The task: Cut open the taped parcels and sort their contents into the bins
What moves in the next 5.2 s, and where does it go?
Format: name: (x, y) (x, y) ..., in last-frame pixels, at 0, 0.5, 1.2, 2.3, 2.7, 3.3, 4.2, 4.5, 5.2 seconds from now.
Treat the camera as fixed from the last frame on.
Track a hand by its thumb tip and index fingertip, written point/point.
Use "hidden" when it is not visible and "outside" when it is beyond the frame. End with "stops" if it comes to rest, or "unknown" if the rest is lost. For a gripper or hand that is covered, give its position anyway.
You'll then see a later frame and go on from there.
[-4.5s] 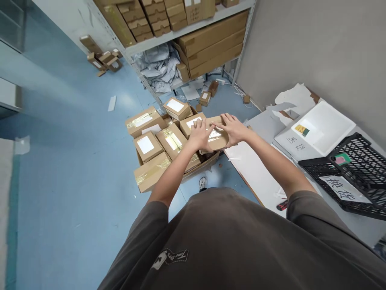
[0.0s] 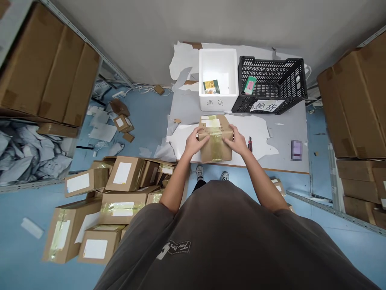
taped cardboard parcel: (215, 138) (215, 127) (216, 132) (217, 126) (215, 124) (216, 124) (217, 125) (215, 124) (217, 128)
red and black utility knife: (250, 144) (250, 144) (250, 144) (250, 144) (250, 144) (250, 144) (250, 144) (250, 144) (232, 115)
left hand: (207, 138)/(203, 127) (211, 125)/(206, 113) (207, 122)/(200, 110) (212, 137)/(205, 123) (208, 119)/(201, 105) (208, 130)/(200, 119) (214, 136)/(211, 117) (215, 136)/(207, 116) (217, 136)/(208, 119)
right hand: (223, 138)/(227, 124) (221, 118)/(223, 109) (222, 122)/(227, 109) (224, 136)/(228, 123) (220, 113)/(227, 102) (223, 130)/(228, 119) (236, 131)/(241, 117) (251, 141)/(255, 137) (229, 116)/(230, 109)

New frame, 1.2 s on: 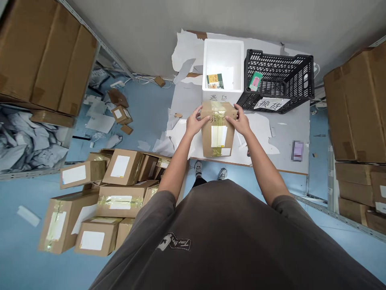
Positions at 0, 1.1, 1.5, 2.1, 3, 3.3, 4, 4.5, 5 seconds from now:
taped cardboard parcel: (218, 129) (219, 123) (218, 120) (218, 120) (219, 122) (217, 120) (219, 125) stops
red and black utility knife: (251, 145) (251, 145) (251, 145) (251, 145) (251, 145) (251, 145) (236, 112) hidden hidden
left hand: (209, 118)/(203, 106) (214, 133)/(208, 120) (211, 115)/(204, 100) (211, 127)/(202, 114) (215, 133)/(213, 113) (216, 133)/(209, 112) (219, 133)/(211, 115) (214, 129)/(211, 109) (213, 130)/(209, 109)
right hand: (225, 118)/(231, 105) (226, 133)/(230, 121) (223, 110)/(232, 98) (226, 128)/(231, 116) (238, 129)/(245, 114) (253, 139)/(257, 136) (232, 113)/(233, 106) (210, 114)/(217, 107) (212, 121)/(215, 114)

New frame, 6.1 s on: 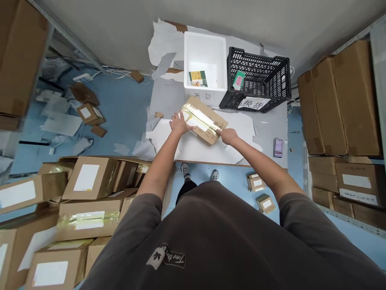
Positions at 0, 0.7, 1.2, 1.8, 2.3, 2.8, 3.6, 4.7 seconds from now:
taped cardboard parcel: (204, 121) (207, 123) (199, 123) (196, 123) (195, 123) (194, 125) (195, 128) (198, 130)
red and black utility knife: (220, 132) (237, 142) (225, 123) (229, 135) (228, 142) (230, 135) (228, 130) (224, 131)
left hand: (198, 128)/(181, 111) (201, 129)/(184, 112) (204, 136)/(204, 125) (205, 143)/(210, 126) (206, 145)/(211, 125) (210, 130)/(210, 115) (210, 127)/(209, 117) (194, 130)/(194, 118)
right hand: (223, 137)/(217, 132) (231, 141)/(228, 135) (218, 126)/(223, 120) (224, 128)/(222, 130) (219, 137)/(222, 140) (228, 131)/(225, 135) (225, 130)/(223, 127) (214, 133)/(221, 130)

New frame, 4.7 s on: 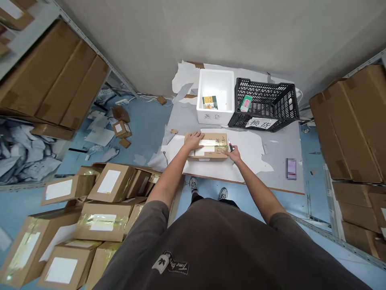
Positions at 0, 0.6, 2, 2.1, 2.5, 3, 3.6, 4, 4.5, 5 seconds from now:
red and black utility knife: (231, 148) hidden (235, 142) (235, 153) (235, 154) (239, 158) (238, 165) (239, 157) (235, 155) (235, 152)
left hand: (203, 146)/(204, 135) (199, 150)/(198, 140) (215, 165)/(218, 150) (214, 165)/(217, 149) (215, 165)/(217, 148) (213, 164)/(217, 148) (215, 165)/(218, 148) (216, 151)/(218, 138) stops

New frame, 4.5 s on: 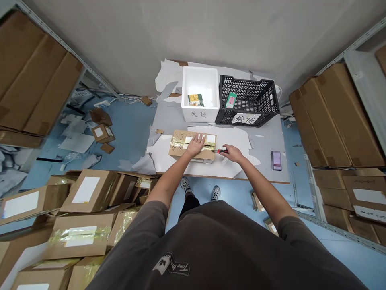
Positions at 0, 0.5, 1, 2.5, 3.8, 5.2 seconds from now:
red and black utility knife: (223, 151) (223, 148) (221, 148) (220, 152) (219, 156) (216, 155)
left hand: (205, 147)/(205, 137) (203, 148)/(204, 138) (203, 148)/(204, 139) (194, 158)/(189, 140) unknown
right hand: (221, 153)/(222, 148) (221, 150)/(222, 149) (221, 149)/(222, 148) (212, 149)/(219, 150) (212, 148)/(215, 151) (208, 148)/(212, 151)

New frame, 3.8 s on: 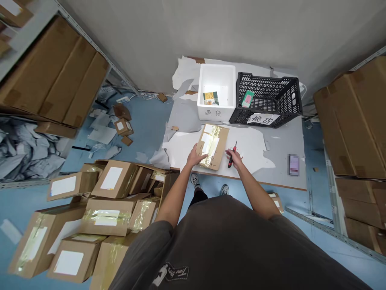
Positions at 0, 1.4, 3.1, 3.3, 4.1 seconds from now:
right hand: (226, 148)/(228, 151) (222, 147)/(225, 150) (200, 132)/(203, 129) unknown

